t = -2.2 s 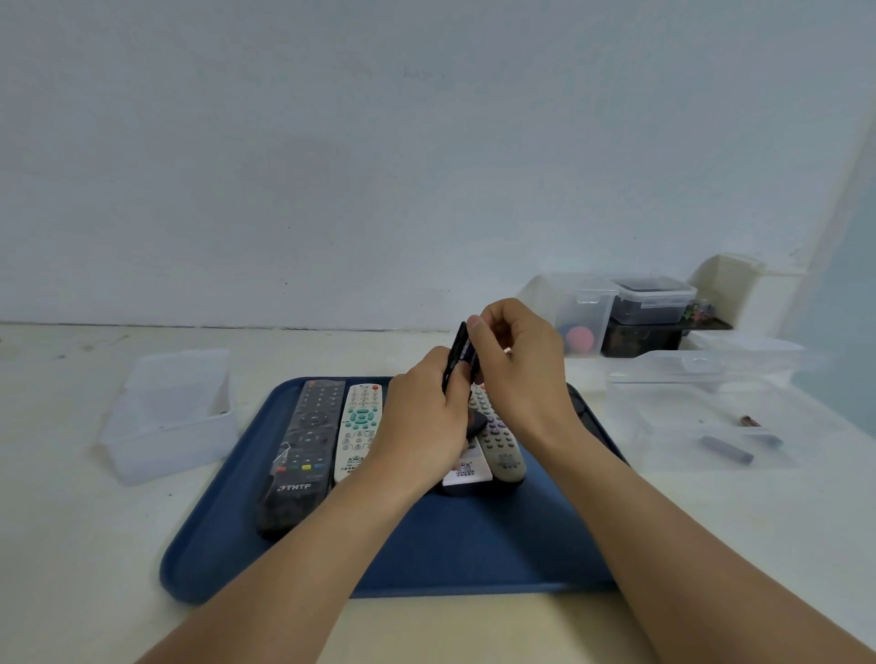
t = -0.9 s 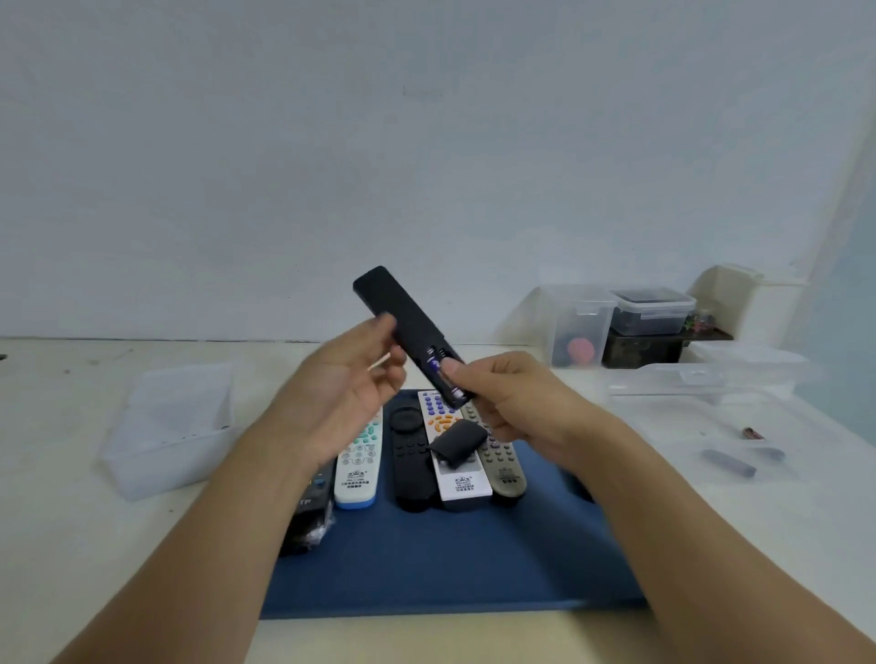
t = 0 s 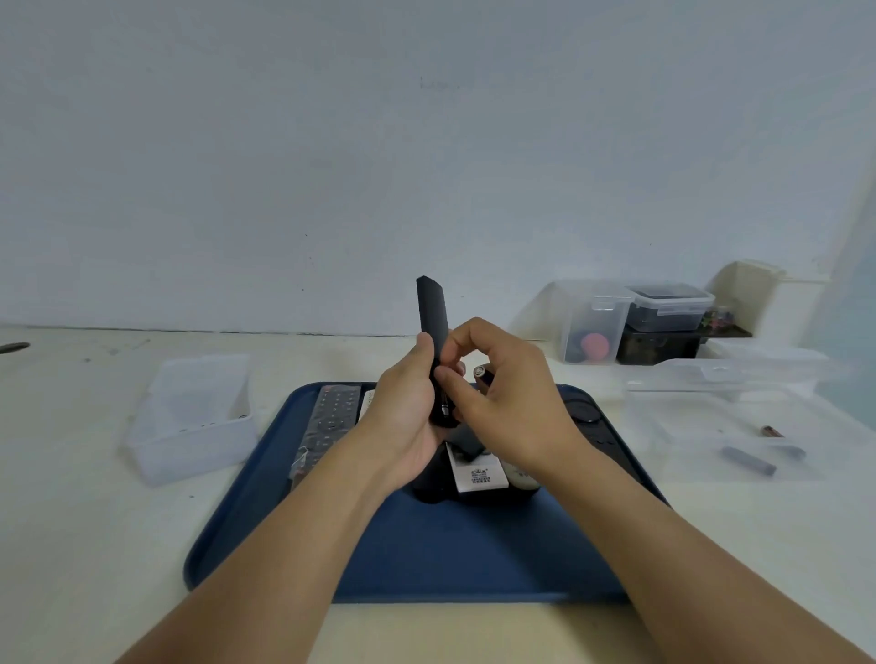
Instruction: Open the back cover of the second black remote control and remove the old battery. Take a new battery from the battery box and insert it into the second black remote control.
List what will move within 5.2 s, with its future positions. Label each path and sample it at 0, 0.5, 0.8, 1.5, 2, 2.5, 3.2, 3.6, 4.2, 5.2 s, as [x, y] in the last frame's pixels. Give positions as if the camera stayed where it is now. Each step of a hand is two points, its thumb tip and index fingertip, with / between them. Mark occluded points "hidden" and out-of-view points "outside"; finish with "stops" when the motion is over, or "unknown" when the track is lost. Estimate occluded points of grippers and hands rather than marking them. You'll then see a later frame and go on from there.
slim black remote control: [435, 348] [426, 349] [455, 357] [497, 383] [501, 388] [436, 330] [76, 390] [109, 390] [87, 395] [102, 390]
translucent white battery box: [196, 420] [196, 420] [196, 420] [196, 420] [196, 420] [196, 420] [138, 425] [139, 423] [122, 409] [153, 392]
purple battery: [483, 374] [480, 365] [505, 362] [783, 392] [707, 418] stops
left hand: [425, 336]/[461, 357] [416, 334]/[456, 340] [444, 335]/[482, 351] [516, 378]/[528, 374] [522, 380]/[536, 379] [465, 353]/[476, 337] [147, 419]/[119, 405] [145, 481]/[151, 373] [125, 499]/[143, 376] [136, 470]/[146, 373]
right hand: [443, 370]/[444, 366] [453, 365]/[439, 360] [500, 350]/[482, 339] [799, 392]/[809, 386] [757, 391]/[746, 386] [611, 361]/[606, 357] [212, 423]/[241, 449] [237, 422]/[205, 387] [183, 434]/[159, 430] [153, 451]/[161, 465]

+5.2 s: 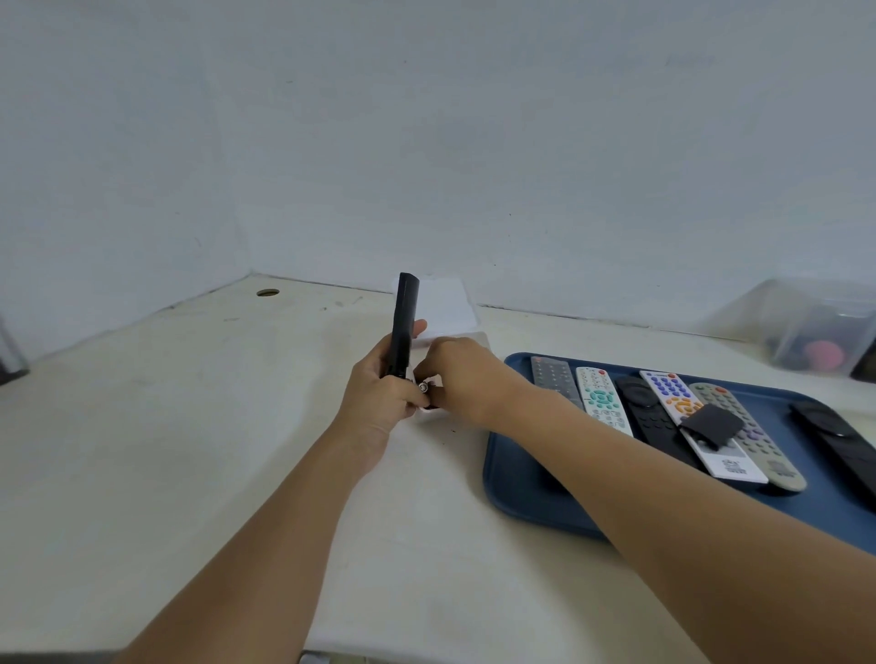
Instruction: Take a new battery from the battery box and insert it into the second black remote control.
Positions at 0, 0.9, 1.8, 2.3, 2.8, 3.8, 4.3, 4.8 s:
slim black remote control: [401, 335] [393, 348] [364, 337] [648, 336] [673, 356] [681, 349] [697, 351] [653, 344]
translucent white battery box: [443, 342] [441, 379] [428, 380] stops
blue and yellow battery: hidden [423, 357] [510, 299] [733, 325] [769, 362] [756, 351] [703, 392] [689, 388]
blue and yellow battery: hidden hidden [484, 338] [689, 357] [722, 369] [715, 362] stops
left hand: [419, 402]/[430, 326] [422, 370]/[426, 338] [385, 336]/[389, 351] [706, 339]/[689, 349] [716, 372]/[728, 366] [689, 306]/[734, 346] [689, 334]/[737, 357] [648, 331]/[687, 348]
right hand: [424, 389]/[428, 401] [425, 385]/[442, 390] [498, 319]/[489, 331] [708, 343]/[691, 358] [752, 388]/[779, 409] [756, 349]/[759, 337] [695, 388]/[707, 372] [661, 378]/[648, 376]

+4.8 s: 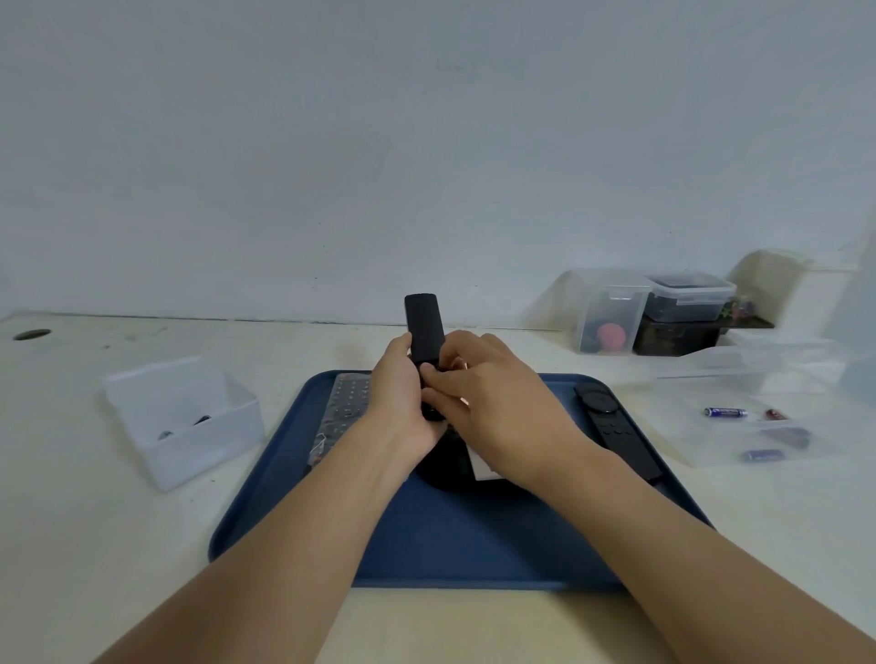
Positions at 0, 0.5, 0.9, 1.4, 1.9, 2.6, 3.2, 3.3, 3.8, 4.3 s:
slim black remote control: [427, 348] [464, 345] [437, 340] [426, 345] [454, 349] [409, 337] [437, 340] [432, 336] [450, 331] [452, 336]
black battery cover: [489, 427] [489, 427] [489, 427] [489, 427] [489, 427] [489, 419] [486, 380] [493, 381] stops
blue and yellow battery: [484, 355] [486, 353] [475, 364] [456, 380] [475, 389] [451, 378] hidden hidden hidden hidden
left hand: [424, 334]/[456, 348] [456, 324]/[507, 334] [417, 315]/[466, 327] [411, 319]/[457, 328] [428, 326]/[484, 338] [446, 369]/[438, 322] [442, 320]/[467, 321] [434, 319]/[461, 319] [452, 314]/[483, 309] [462, 327]/[482, 335]
right hand: [424, 384]/[422, 383] [492, 340]/[476, 343] [473, 372]/[472, 364] [469, 393]/[477, 402] [471, 396]/[487, 379] [474, 429]/[487, 394] [469, 351]/[472, 372] [473, 353]/[478, 373] [486, 360]/[481, 377] [480, 367]/[495, 389]

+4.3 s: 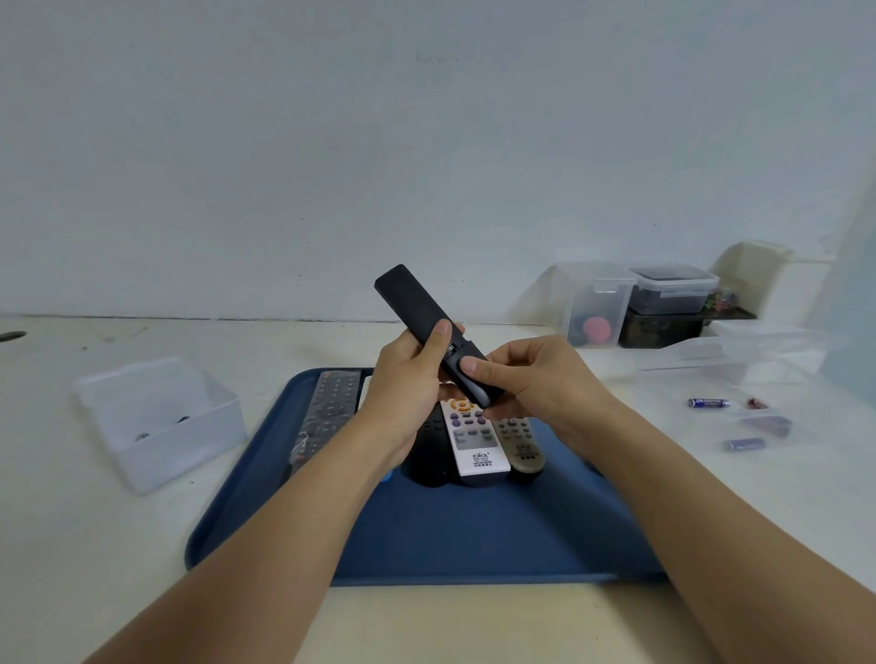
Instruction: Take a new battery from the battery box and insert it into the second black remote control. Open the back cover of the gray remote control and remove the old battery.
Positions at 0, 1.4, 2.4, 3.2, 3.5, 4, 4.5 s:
slim black remote control: [433, 331] [431, 324] [570, 426] [578, 442] stops
black battery cover: [478, 379] [469, 359] hidden hidden hidden hidden hidden
gray remote control with dark back: [520, 441] [520, 441] [520, 441] [522, 383] [473, 369] [474, 363] [471, 382]
battery cover with white label: hidden hidden hidden hidden hidden [494, 324] [492, 346]
left hand: [444, 322]/[464, 329] [436, 315]/[458, 325] [479, 414]/[475, 376] [475, 416]/[474, 385] [419, 297]/[481, 353] [461, 334]/[501, 331] [466, 347]/[493, 372]
right hand: [461, 362]/[478, 384] [471, 353]/[460, 372] [536, 407]/[568, 403] [512, 390]/[523, 385] [501, 361]/[485, 331] [473, 358]/[497, 286] [475, 371]/[493, 305]

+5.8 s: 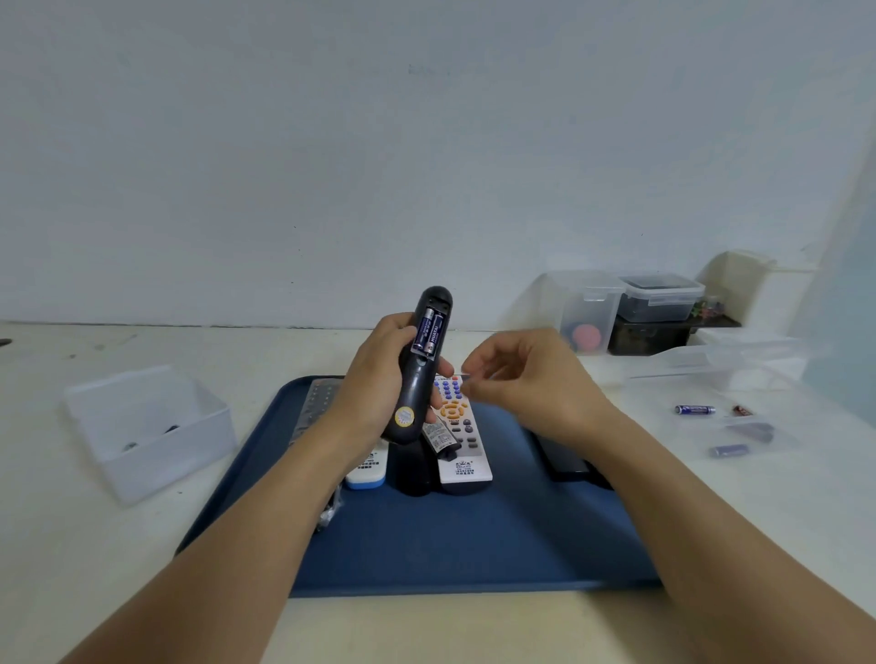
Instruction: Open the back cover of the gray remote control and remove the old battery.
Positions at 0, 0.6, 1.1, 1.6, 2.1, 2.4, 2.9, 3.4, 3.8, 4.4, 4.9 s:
gray remote control with dark back: [419, 364] [455, 383] [459, 384] [451, 376] [435, 338] [462, 333] [459, 338] [464, 349] [462, 347] [479, 349] [491, 354]
dark purple battery: [424, 330] [471, 352] [473, 356] [532, 360] hidden hidden hidden hidden hidden hidden hidden
dark purple battery: [435, 334] hidden hidden [466, 344] [472, 334] [447, 351] [454, 363] [458, 368] [462, 371] [580, 380] hidden
left hand: [414, 330]/[436, 324] [457, 355]/[490, 342] [460, 357]/[494, 343] [448, 349]/[472, 338] [391, 295]/[436, 315] [440, 333]/[467, 307] [456, 338]/[470, 301] [462, 347]/[477, 311] [457, 344]/[475, 311] [478, 346]/[494, 314] [489, 349]/[505, 315]
right hand: [464, 393]/[468, 380] [482, 343]/[480, 332] [487, 334]/[484, 327] [524, 347]/[520, 314] [499, 319]/[497, 347] [427, 372]/[452, 419] [468, 344]/[474, 340] [473, 345]/[464, 337] [468, 342]/[462, 332] [555, 348]/[569, 342] [861, 335]/[819, 337]

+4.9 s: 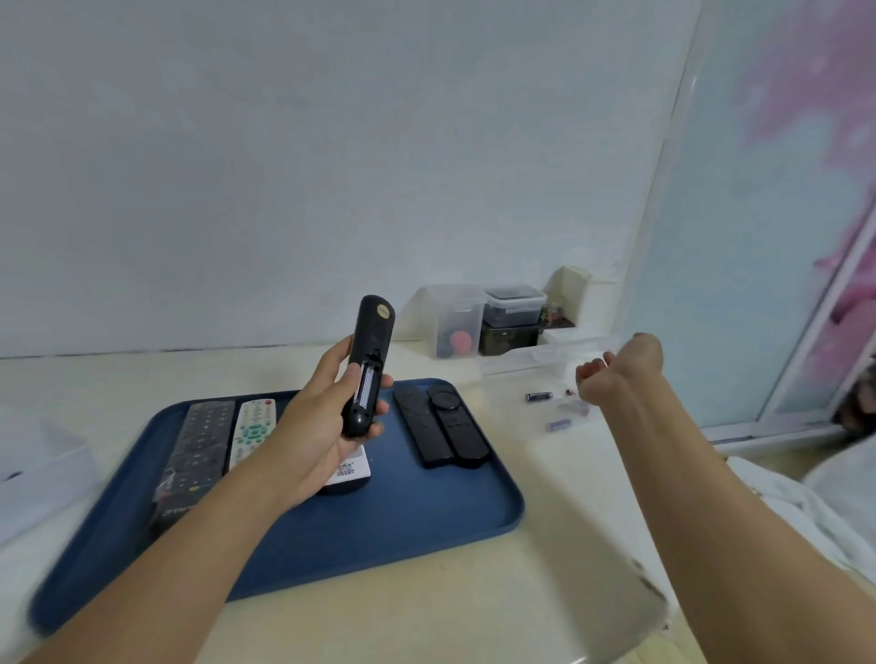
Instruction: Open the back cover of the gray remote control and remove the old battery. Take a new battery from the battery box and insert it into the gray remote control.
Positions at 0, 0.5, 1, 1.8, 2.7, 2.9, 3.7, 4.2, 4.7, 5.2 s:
gray remote control with dark back: [367, 366] [351, 357] outside outside outside outside outside outside outside outside
translucent white battery box: [41, 472] [41, 472] [41, 472] outside outside outside outside outside outside [41, 496]
silver and dark battery: hidden hidden hidden hidden hidden hidden hidden hidden outside [149, 406]
left hand: [361, 362]/[374, 332] [349, 362]/[362, 368] outside outside outside outside outside outside outside outside/[1, 415]
right hand: [627, 333]/[606, 335] [595, 347]/[571, 345] [98, 427]/[68, 408] [73, 456]/[36, 434] [95, 461]/[55, 454] [98, 456]/[69, 461] [114, 475]/[106, 499] [16, 493]/[44, 512] outside/[48, 446] [165, 384]/[172, 403]

